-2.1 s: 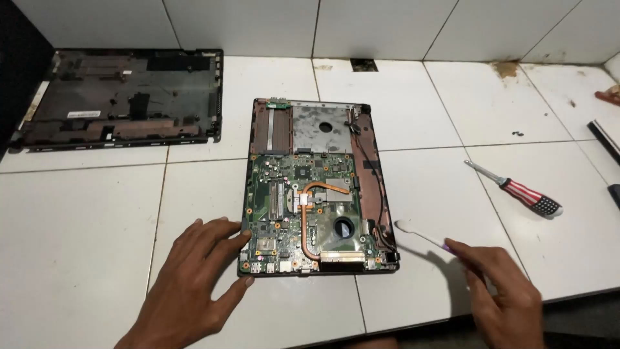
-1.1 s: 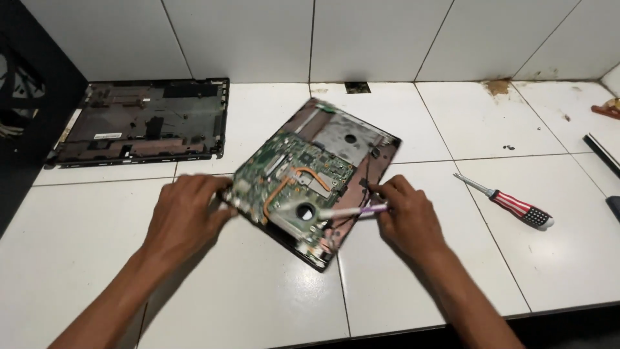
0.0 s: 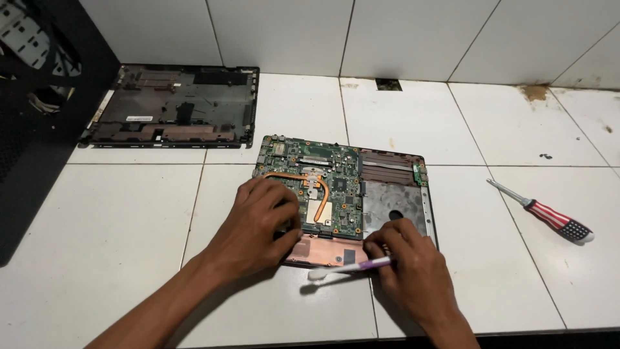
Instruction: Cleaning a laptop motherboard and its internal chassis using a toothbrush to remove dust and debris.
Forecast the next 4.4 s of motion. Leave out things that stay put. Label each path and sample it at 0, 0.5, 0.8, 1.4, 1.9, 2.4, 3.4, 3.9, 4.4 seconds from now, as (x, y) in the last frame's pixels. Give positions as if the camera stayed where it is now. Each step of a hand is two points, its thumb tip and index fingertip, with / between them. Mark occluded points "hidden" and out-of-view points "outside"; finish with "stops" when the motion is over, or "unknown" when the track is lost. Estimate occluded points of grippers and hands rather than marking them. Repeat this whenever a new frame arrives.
white and purple toothbrush: (360, 267) (353, 264) (357, 270) (334, 302) (337, 306) (440, 307) (454, 275) (419, 250) (410, 254)
thin black laptop cable: (334, 239) (338, 231) (344, 230) (348, 235) stops
left hand: (297, 231)/(292, 231) (304, 235)/(308, 235) (309, 235)/(318, 222) (259, 284)/(261, 230) (261, 277)/(264, 227) (259, 277)/(260, 225) (265, 274)/(265, 222) stops
right hand: (373, 250)/(374, 244) (378, 256)/(365, 235) (384, 285)/(372, 241) (349, 338)/(337, 302) (349, 319)/(345, 305) outside/(455, 308) (448, 285)/(451, 280) (416, 264)/(418, 243) (422, 268)/(405, 241)

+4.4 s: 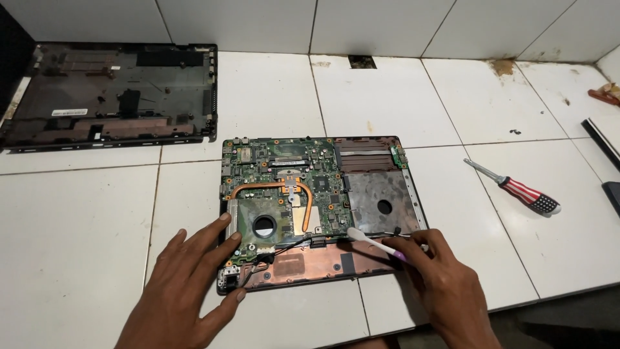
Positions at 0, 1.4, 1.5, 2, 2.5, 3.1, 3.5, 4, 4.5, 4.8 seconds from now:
white and purple toothbrush: (393, 252) (400, 251) (401, 250) (374, 298) (357, 301) (345, 301) (336, 302) (286, 295) (269, 283) (270, 277)
left hand: (242, 295)/(237, 238) (239, 294)/(235, 238) (239, 294)/(235, 238) (242, 292)/(238, 239) (241, 297)/(235, 243) (236, 296)/(229, 240) (223, 304)/(234, 242) (218, 304)/(230, 244) stops
right hand: (406, 265)/(388, 240) (412, 268)/(407, 247) (413, 268)/(406, 246) (379, 323)/(382, 317) (360, 335)/(352, 312) (346, 341)/(332, 326) (363, 312)/(350, 300) (315, 311)/(293, 306) (305, 305)/(277, 290) (299, 289)/(275, 275)

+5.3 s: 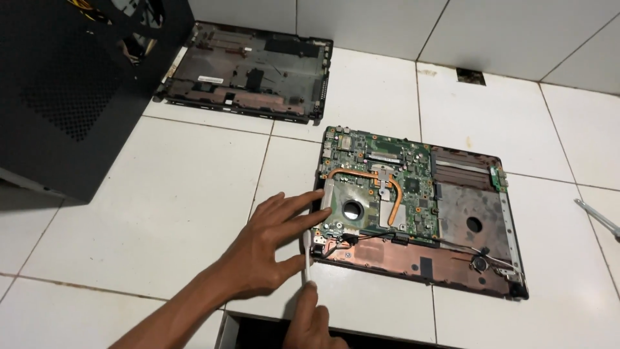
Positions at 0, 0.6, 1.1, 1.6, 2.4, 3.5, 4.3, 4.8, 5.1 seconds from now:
white and purple toothbrush: (309, 281) (300, 290) (373, 327) outside (523, 347) (549, 319) (548, 244) (540, 210) (529, 186)
left hand: (300, 263)/(331, 214) (288, 255)/(334, 213) (324, 266)/(337, 220) stops
right hand: (309, 299)/(316, 283) (285, 308)/(288, 309) outside/(371, 346) outside outside (572, 346)/(548, 326) (571, 267)/(552, 248) (555, 229)/(545, 208) (560, 205)/(542, 182)

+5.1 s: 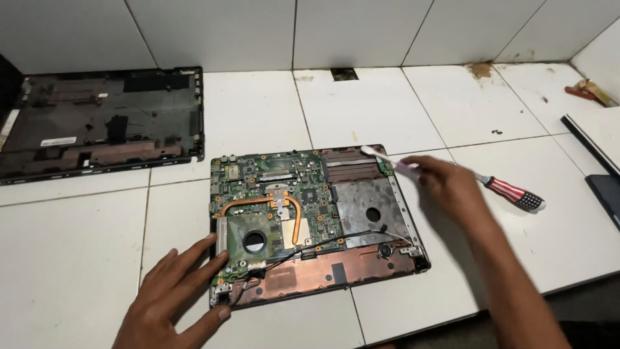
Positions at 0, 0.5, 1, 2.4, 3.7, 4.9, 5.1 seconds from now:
white and purple toothbrush: (399, 167) (391, 154) (366, 159) (394, 183) (340, 258) (357, 280) (348, 278)
right hand: (425, 177)/(408, 160) (412, 151)/(406, 154) (389, 157)/(389, 159) (413, 182)/(410, 182) (352, 292)/(342, 272) (390, 307)/(375, 283) (366, 299)/(361, 285)

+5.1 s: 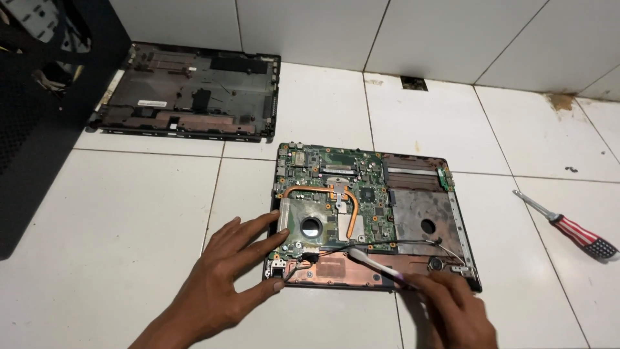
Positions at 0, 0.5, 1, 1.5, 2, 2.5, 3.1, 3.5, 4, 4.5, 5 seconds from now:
white and purple toothbrush: (395, 275) (401, 273) (399, 271) (412, 276) (407, 289) (396, 268) (350, 271) (342, 270) (315, 237) (300, 285) (297, 255)
thin black laptop cable: (364, 244) (364, 244) (364, 244) (366, 243) (377, 268) (353, 280) stops
left hand: (280, 282)/(289, 235) (279, 282)/(289, 233) (278, 284)/(288, 235) (334, 261)/(326, 254) (337, 264)/(339, 255) (286, 278)/(278, 214) (285, 278)/(276, 220) (285, 277)/(276, 219) (284, 281)/(275, 223) (286, 282)/(272, 224) (284, 288)/(271, 237)
right hand: (411, 299)/(408, 284) (416, 294)/(415, 282) (415, 292)/(411, 278) (435, 307)/(426, 286) (436, 326)/(425, 298) (415, 292)/(412, 281) (371, 302)/(358, 288) (357, 300)/(347, 284) (323, 265)/(321, 246) (313, 318)/(306, 308) (308, 282)/(304, 261)

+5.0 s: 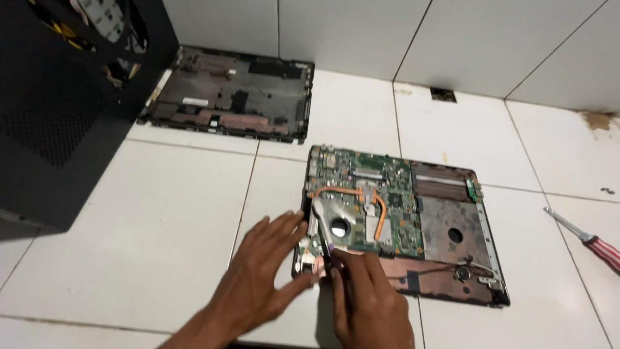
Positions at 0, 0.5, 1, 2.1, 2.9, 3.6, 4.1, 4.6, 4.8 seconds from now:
white and purple toothbrush: (329, 247) (318, 259) (313, 239) (356, 271) (347, 262) (384, 272) (400, 287) (370, 302) (362, 291)
left hand: (315, 277)/(306, 227) (301, 279)/(308, 235) (289, 268)/(302, 236) (306, 246)/(309, 227) (302, 235)/(302, 232) (317, 259)/(321, 215) (308, 247)/(321, 229) (308, 246)/(320, 232) (303, 255)/(321, 233)
right hand: (338, 274)/(337, 253) (323, 295)/(319, 266) (316, 283)/(312, 249) (391, 307)/(359, 277) (375, 298)/(351, 273) (416, 307)/(391, 279) (415, 322)/(400, 294) (381, 338)/(373, 307) (386, 326)/(365, 294)

